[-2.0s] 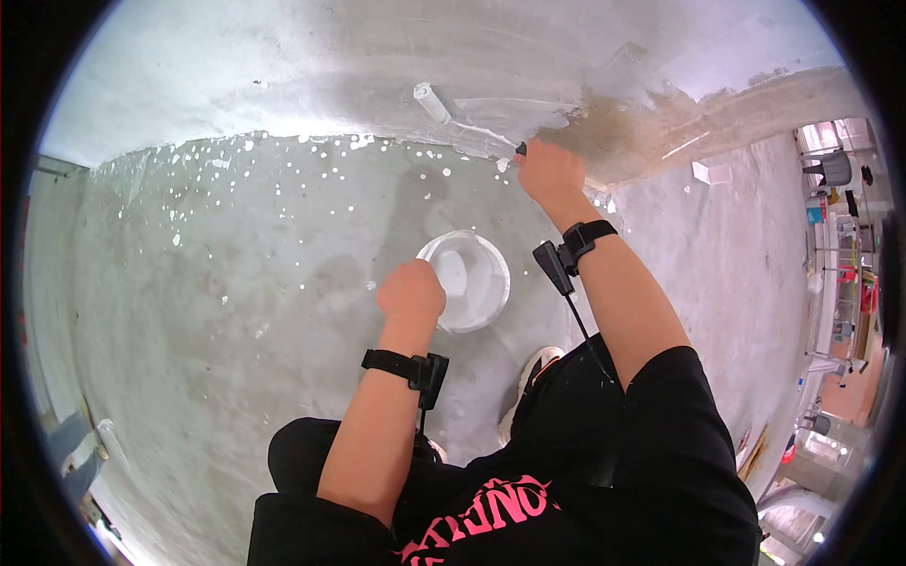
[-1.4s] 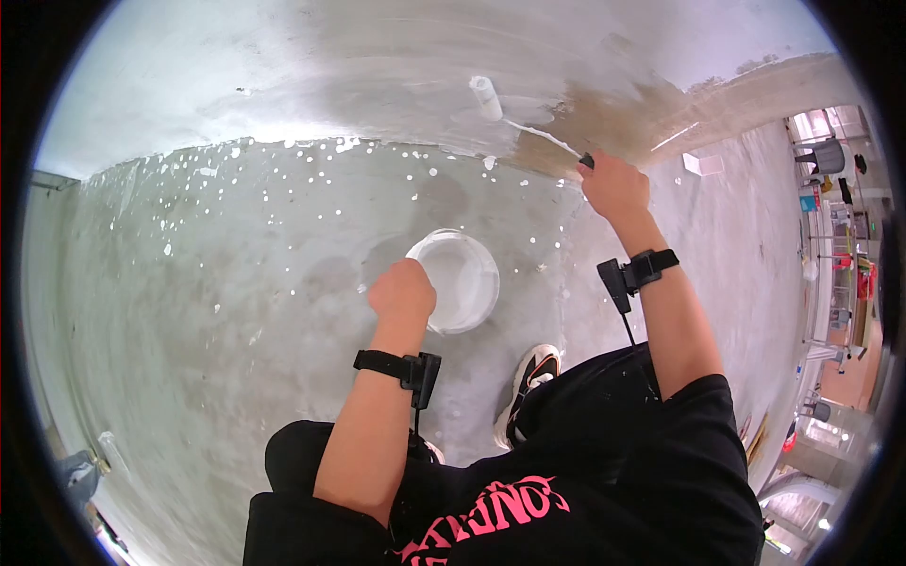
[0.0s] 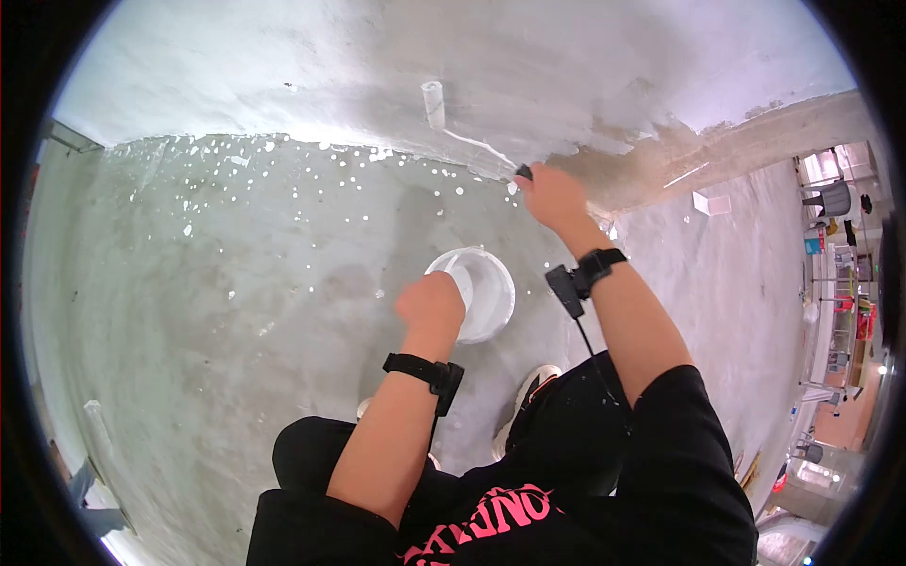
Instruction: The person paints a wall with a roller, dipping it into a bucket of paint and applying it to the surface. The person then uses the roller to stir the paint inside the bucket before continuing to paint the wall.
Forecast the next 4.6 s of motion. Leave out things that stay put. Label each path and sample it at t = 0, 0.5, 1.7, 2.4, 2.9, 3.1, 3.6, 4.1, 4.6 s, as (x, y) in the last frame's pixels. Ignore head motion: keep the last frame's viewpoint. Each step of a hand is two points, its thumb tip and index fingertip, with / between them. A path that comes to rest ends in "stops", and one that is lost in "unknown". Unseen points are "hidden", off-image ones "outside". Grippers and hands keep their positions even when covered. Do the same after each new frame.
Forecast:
small paint roller with black handle: (459, 136) (481, 131) (572, 195) (483, 141) (537, 127) (597, 152) (635, 176) (613, 149) (621, 105)
left hand: (441, 299)/(439, 293) (448, 300)/(445, 294) (449, 300)/(445, 294) (482, 300)/(465, 297) (479, 295)/(464, 293) (477, 296)/(463, 291) (496, 302)/(476, 300) (500, 299)/(477, 297) (523, 269)/(503, 274)
right hand: (519, 178)/(535, 177) (537, 175)/(551, 176) (634, 264)/(636, 271) (544, 214)/(562, 208) (587, 189)/(601, 189) (635, 216)/(648, 221) (665, 260)/(672, 275) (605, 222)/(596, 252) (607, 176)/(593, 209)

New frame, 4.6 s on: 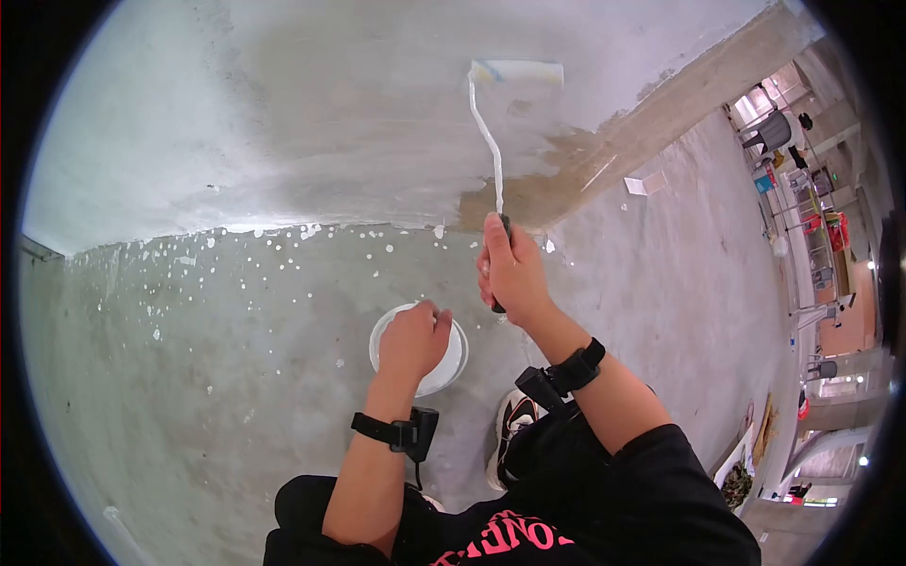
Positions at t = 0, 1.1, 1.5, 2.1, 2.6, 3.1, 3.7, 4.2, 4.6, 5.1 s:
small paint roller with black handle: (491, 141) (465, 181) (467, 175) (524, 110) (494, 168) (479, 223) (481, 246) (486, 230) (499, 215) (493, 218)
left hand: (446, 319)/(431, 328) (478, 281)/(474, 263) (482, 275)/(479, 254) (513, 228)/(508, 204) (508, 260)/(501, 242) (484, 284)/(492, 284) (479, 283)/(479, 291) (481, 256)/(484, 266) (496, 255)/(501, 268) (491, 260)/(497, 273)
right hand: (492, 217)/(489, 251) (480, 251)/(480, 275) (482, 246)/(481, 269) (534, 212)/(504, 226) (514, 243)/(498, 262) (492, 274)/(470, 293) (463, 275)/(470, 282) (495, 220)/(498, 241) (526, 195)/(533, 211) (531, 189)/(546, 197)

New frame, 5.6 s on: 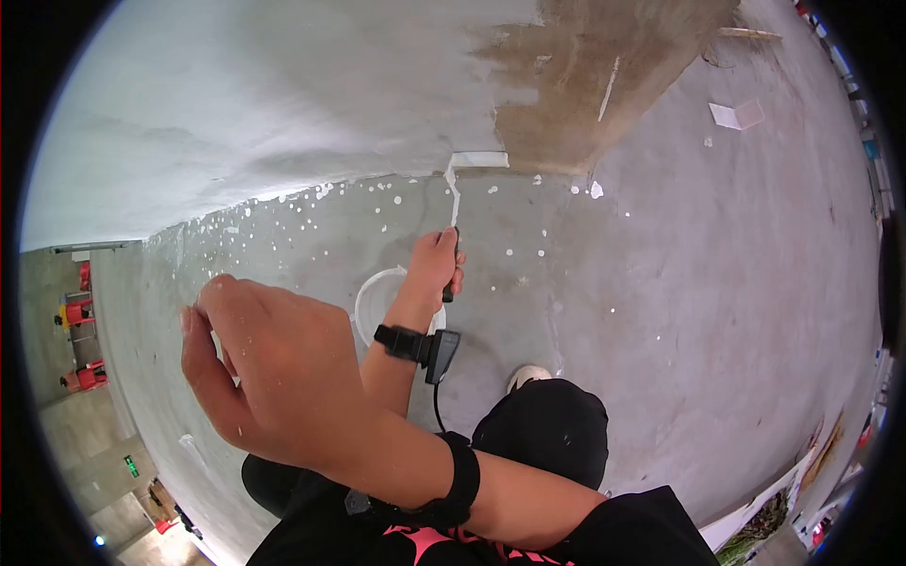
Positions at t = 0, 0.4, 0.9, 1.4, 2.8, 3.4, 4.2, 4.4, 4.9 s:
small paint roller with black handle: (454, 192) (408, 186) (397, 186) (421, 197) (420, 192) (362, 204) (382, 201) (385, 201) (336, 188)
left hand: (452, 228)/(458, 246) (403, 246)/(414, 265) (393, 236)/(403, 255) (420, 219)/(425, 233) (416, 223)/(424, 239) (363, 249)/(372, 265) (378, 217)/(379, 231) (380, 216)/(382, 229) (318, 224)/(331, 239)
right hand: (202, 316)/(218, 330) (196, 330)/(210, 339) (220, 287)/(230, 301) (210, 293)/(224, 304) (195, 329)/(205, 341) (193, 409)/(209, 409) (191, 363)/(198, 370) (183, 366)/(194, 378) (175, 374)/(193, 377)

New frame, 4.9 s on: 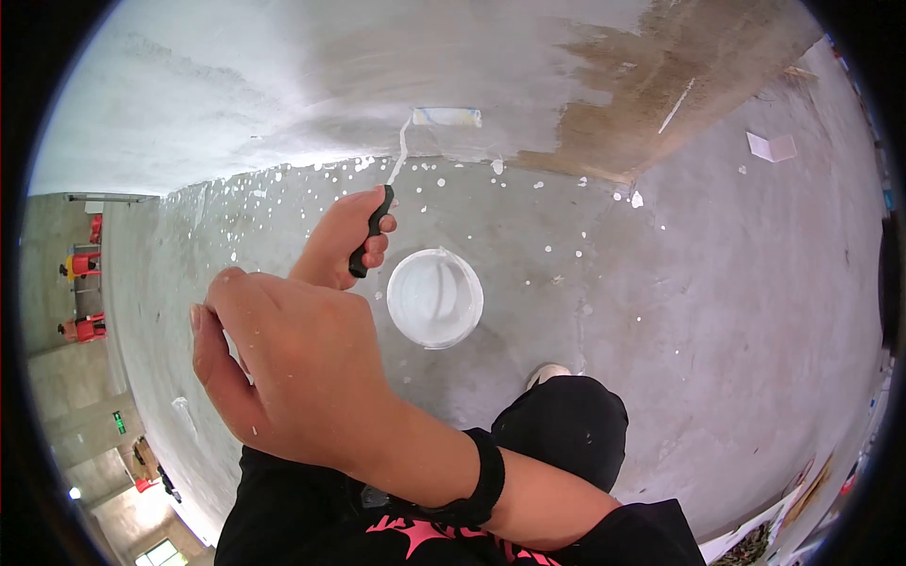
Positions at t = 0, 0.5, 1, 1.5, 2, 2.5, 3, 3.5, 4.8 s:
small paint roller with black handle: (403, 153) (380, 163) (405, 177) (373, 157) (350, 147) (403, 136) (556, 141) (389, 141) (435, 116)
left hand: (379, 187)/(389, 205) (366, 206)/(375, 222) (398, 193)/(398, 207) (350, 186)/(358, 201) (332, 226)/(335, 235) (373, 212)/(364, 200) (497, 210)/(483, 185) (353, 240)/(346, 229) (436, 220)/(450, 237)
right hand: (213, 321)/(238, 326) (224, 319)/(249, 326) (248, 332)/(275, 325) (212, 332)/(236, 351) (219, 322)/(235, 332) (251, 348)/(269, 366) (258, 301)/(275, 314) (215, 279)/(238, 298) (471, 235)/(440, 231)

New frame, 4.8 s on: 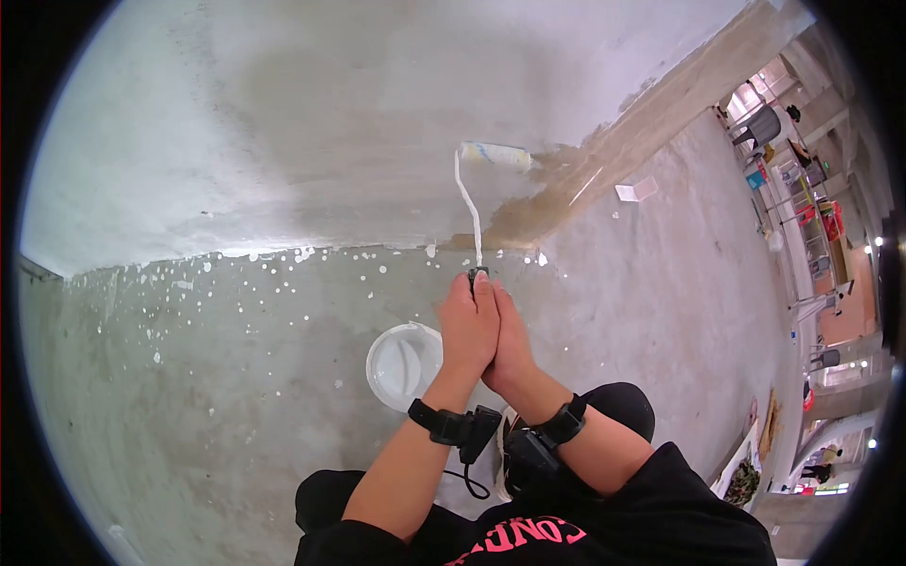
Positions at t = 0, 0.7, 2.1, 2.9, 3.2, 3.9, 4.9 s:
small paint roller with black handle: (469, 202) (471, 204) (480, 169) (444, 180) (440, 210) (469, 183) (464, 236)
left hand: (480, 277)/(481, 291) (488, 278)/(487, 291) (490, 252)/(493, 261) (461, 265)/(465, 275) (457, 279)/(462, 296) (481, 277)/(486, 288) (475, 289)/(479, 301)
right hand: (499, 285)/(470, 288) (498, 288)/(477, 291) (504, 262)/(478, 271) (473, 280)/(452, 285) (472, 289)/(450, 296) (498, 286)/(471, 292) (487, 300)/(469, 305)

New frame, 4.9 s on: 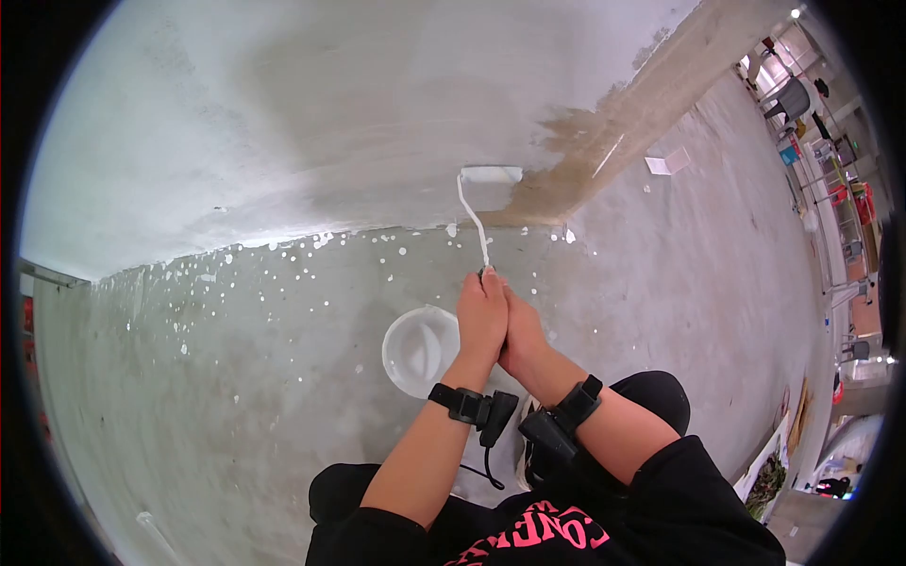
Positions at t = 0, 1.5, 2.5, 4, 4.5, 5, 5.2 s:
small paint roller with black handle: (473, 214) (470, 266) (489, 260) (489, 235) stops
left hand: (486, 271)/(492, 283) (472, 404)/(456, 393) (472, 384)/(458, 375) stops
right hand: (500, 283)/(481, 288) (507, 302)/(523, 298) (564, 261)/(558, 243) (574, 231)/(578, 221) (575, 230)/(580, 217) stops

